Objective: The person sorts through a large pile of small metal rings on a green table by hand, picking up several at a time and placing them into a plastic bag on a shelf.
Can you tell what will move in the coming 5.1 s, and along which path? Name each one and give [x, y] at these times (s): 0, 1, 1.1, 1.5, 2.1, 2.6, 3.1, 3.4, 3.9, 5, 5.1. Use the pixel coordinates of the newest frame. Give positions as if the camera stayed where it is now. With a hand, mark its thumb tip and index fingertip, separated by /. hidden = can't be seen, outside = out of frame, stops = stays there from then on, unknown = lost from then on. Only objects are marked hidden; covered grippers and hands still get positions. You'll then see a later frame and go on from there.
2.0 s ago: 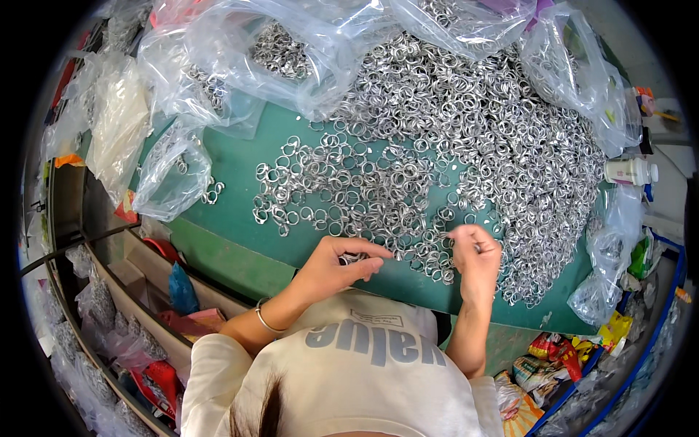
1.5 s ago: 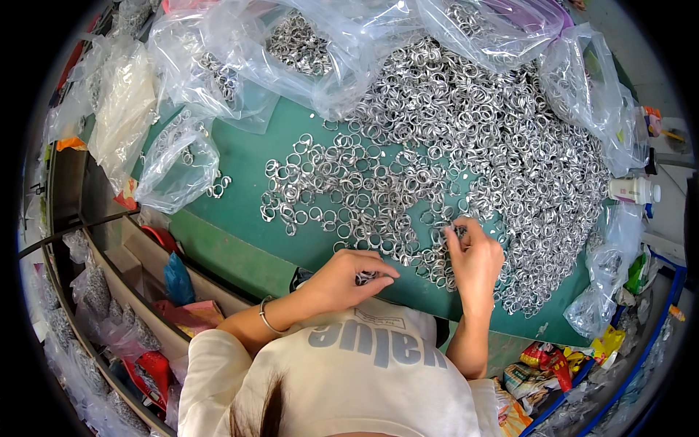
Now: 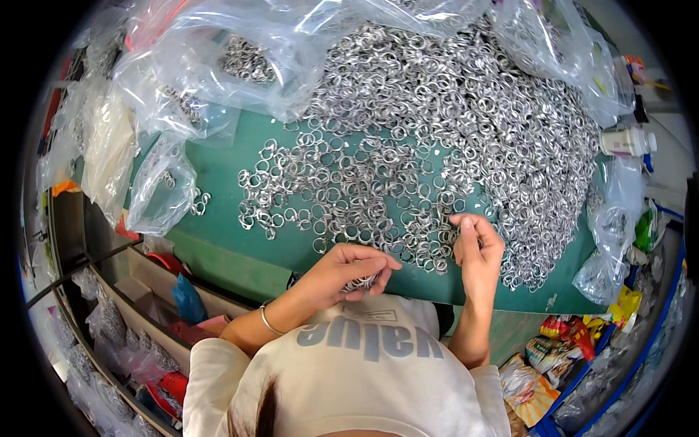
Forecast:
handful of silver rings: [359, 283] [394, 251] [398, 248] [412, 235] [395, 261] [397, 245] [408, 227] [413, 217] hidden [402, 200] [406, 202]
small bunch of silver rings: [478, 240] hidden hidden hidden hidden hidden hidden hidden [492, 248] hidden hidden
left hand: [384, 268]/[398, 270] [413, 251]/[425, 239] [410, 249]/[421, 238] [433, 244]/[431, 243] [404, 239]/[410, 254] [423, 246]/[428, 244] [431, 219]/[439, 209] [430, 214]/[436, 205] [444, 179]/[441, 173] [426, 205]/[434, 202] [429, 206]/[437, 201]
right hand: [459, 222]/[449, 218] [436, 259]/[442, 253] [442, 258]/[447, 256] [488, 266]/[490, 255] [455, 254]/[468, 237] [457, 234]/[471, 217] [452, 232]/[459, 226] [450, 229]/[457, 227] [493, 230]/[489, 236] [468, 205]/[470, 210] [460, 204]/[463, 208]

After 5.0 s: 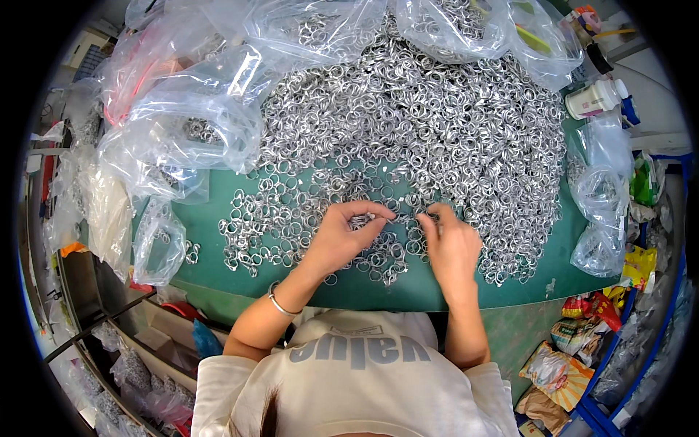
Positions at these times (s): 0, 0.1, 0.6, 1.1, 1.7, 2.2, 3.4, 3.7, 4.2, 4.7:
handful of silver rings: [359, 222] [362, 224] [372, 214] [381, 204] [366, 220] hidden hidden hidden [374, 216] [366, 251]
small bunch of silver rings: hidden hidden [445, 228] [458, 246] hidden hidden hidden [469, 239] [468, 250] hidden
left hand: [383, 222]/[392, 217] [385, 222]/[393, 216] [392, 217]/[398, 205] [400, 207]/[401, 205] [391, 220]/[396, 224] [372, 203]/[376, 195] [373, 229]/[391, 218] [405, 230]/[426, 217] [395, 219]/[398, 217] [390, 231]/[397, 235]
right hand: [429, 211]/[434, 216] [422, 212]/[427, 216] [444, 224]/[435, 229] [438, 233]/[433, 229] [407, 230]/[406, 222] [459, 211]/[477, 192] [453, 226]/[460, 222] [458, 234]/[466, 226] [452, 240]/[456, 238] [435, 237]/[427, 229]

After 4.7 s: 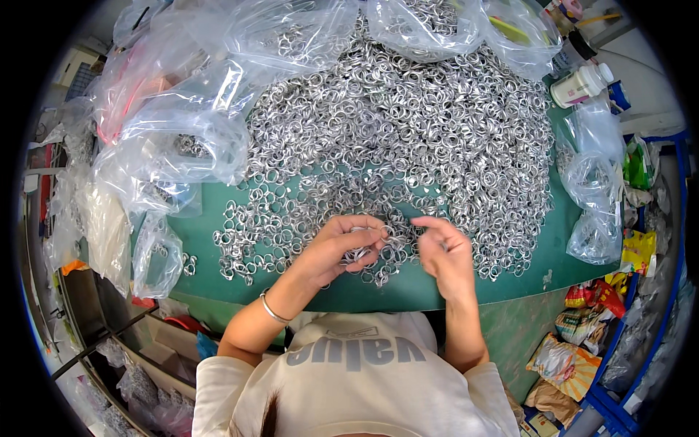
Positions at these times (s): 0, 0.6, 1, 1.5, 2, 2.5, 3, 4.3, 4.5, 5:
handful of silver rings: [356, 253] [361, 244] [344, 250] [377, 229] [409, 208] [359, 258] [348, 255] [322, 258] [324, 265] [327, 266]
small bunch of silver rings: hidden hidden hidden hidden hidden [456, 237] [391, 241] hidden hidden hidden
left hand: [378, 232]/[386, 235] [383, 250]/[385, 251] [361, 240]/[362, 239] [411, 229]/[428, 217] [422, 218]/[424, 211] [362, 229]/[379, 229] [335, 231]/[354, 218] [302, 247]/[328, 209] [308, 255]/[336, 213] [310, 246]/[341, 218]
right hand: [424, 236]/[415, 228] [406, 243]/[407, 237] [396, 252]/[399, 243] [438, 253]/[443, 244] [458, 241]/[463, 241] [440, 227]/[446, 234] [417, 227]/[395, 215] [335, 244]/[322, 230] [337, 249]/[326, 236] [340, 248]/[334, 241]

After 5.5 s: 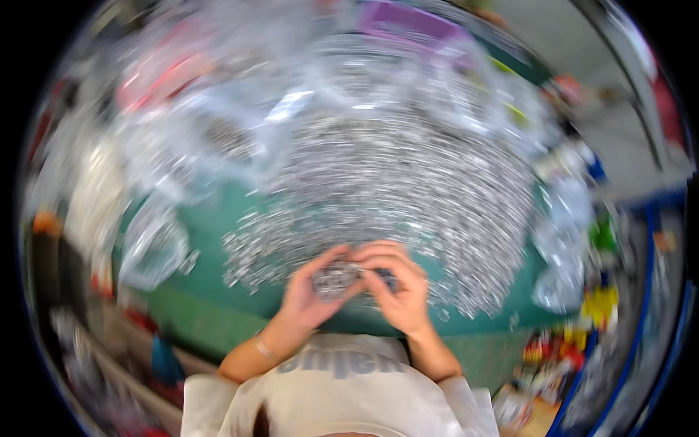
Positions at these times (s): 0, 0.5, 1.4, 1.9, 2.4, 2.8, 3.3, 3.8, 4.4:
handful of silver rings: [334, 280] [334, 292] [167, 207] [157, 183] stops
second handful of silver rings: hidden hidden hidden hidden hidden hidden hidden [318, 309] [291, 297]
left hand: [325, 256]/[341, 250] [326, 263]/[334, 267] [152, 193]/[156, 186] [229, 244]/[223, 225] [292, 298]/[292, 292] [314, 308]/[315, 294] [322, 302]/[323, 292] [320, 318]/[319, 298] [296, 303]/[287, 286]
right hand: [367, 274]/[366, 268] [553, 287]/[556, 285] [483, 261]/[488, 257] [397, 302]/[397, 289] [375, 285]/[373, 268] [366, 298]/[370, 278] [362, 299]/[363, 291] [396, 285]/[389, 272] [361, 286]/[355, 277]

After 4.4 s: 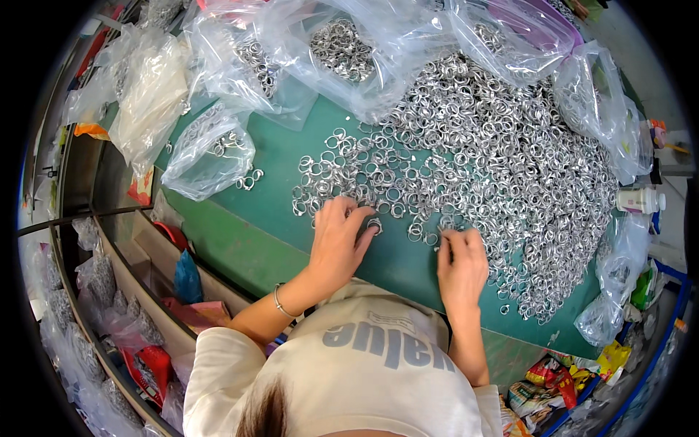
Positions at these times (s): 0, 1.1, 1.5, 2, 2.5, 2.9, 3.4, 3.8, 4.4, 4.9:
second handful of silver rings: [371, 224] [343, 197] [339, 199] [333, 201] [308, 196] [327, 150] hidden hidden hidden hidden
second small bunch of silver rings: hidden [429, 230] [434, 231] hidden hidden hidden [406, 162] hidden hidden hidden
left hand: [373, 232]/[373, 210] [366, 211]/[365, 198] [354, 207]/[354, 193] [357, 200]/[356, 192] [313, 171]/[319, 183] [338, 149]/[339, 138] [335, 150]/[339, 146] [322, 198]/[317, 183] [327, 197]/[326, 186] [318, 162]/[315, 159]
right hand: [446, 241]/[446, 229] [410, 226]/[411, 223] [439, 225]/[437, 218] [433, 206]/[427, 208] [396, 204]/[399, 195] [385, 167]/[384, 161] [401, 158]/[398, 157] [377, 189]/[378, 191] [387, 191]/[386, 174] [410, 190]/[404, 184]

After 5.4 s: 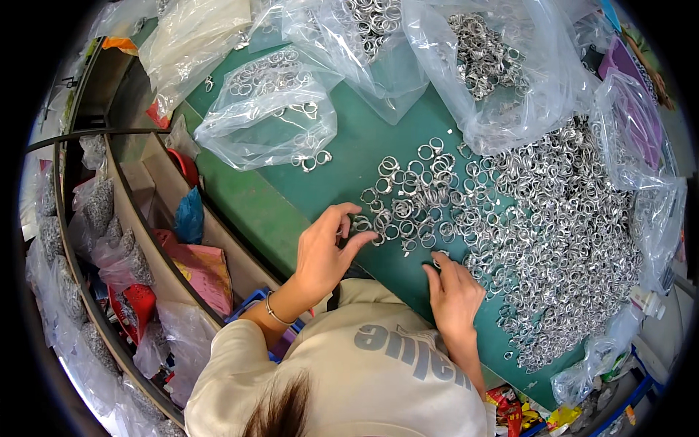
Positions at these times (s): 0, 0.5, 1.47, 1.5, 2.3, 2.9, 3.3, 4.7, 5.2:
second handful of silver rings: [345, 232] [341, 205] hidden hidden hidden hidden hidden hidden [487, 272]
second small bunch of silver rings: hidden [457, 278] [480, 309] [479, 319] hidden hidden [519, 315] hidden [510, 343]
left hand: [365, 230]/[356, 206] [365, 204]/[362, 194] [386, 261]/[393, 249] [391, 264]/[398, 254] [450, 268]/[466, 256] [492, 253]/[500, 242] [507, 235]/[513, 226] [486, 257]/[491, 252] [483, 270]/[496, 271]
right hand: [429, 267]/[436, 254] [448, 259]/[447, 248] [500, 295]/[488, 297] [501, 296]/[488, 307] [466, 283]/[482, 274] [508, 257]/[514, 259] [530, 310]/[525, 314] [515, 288]/[518, 283] [512, 322]/[516, 316]

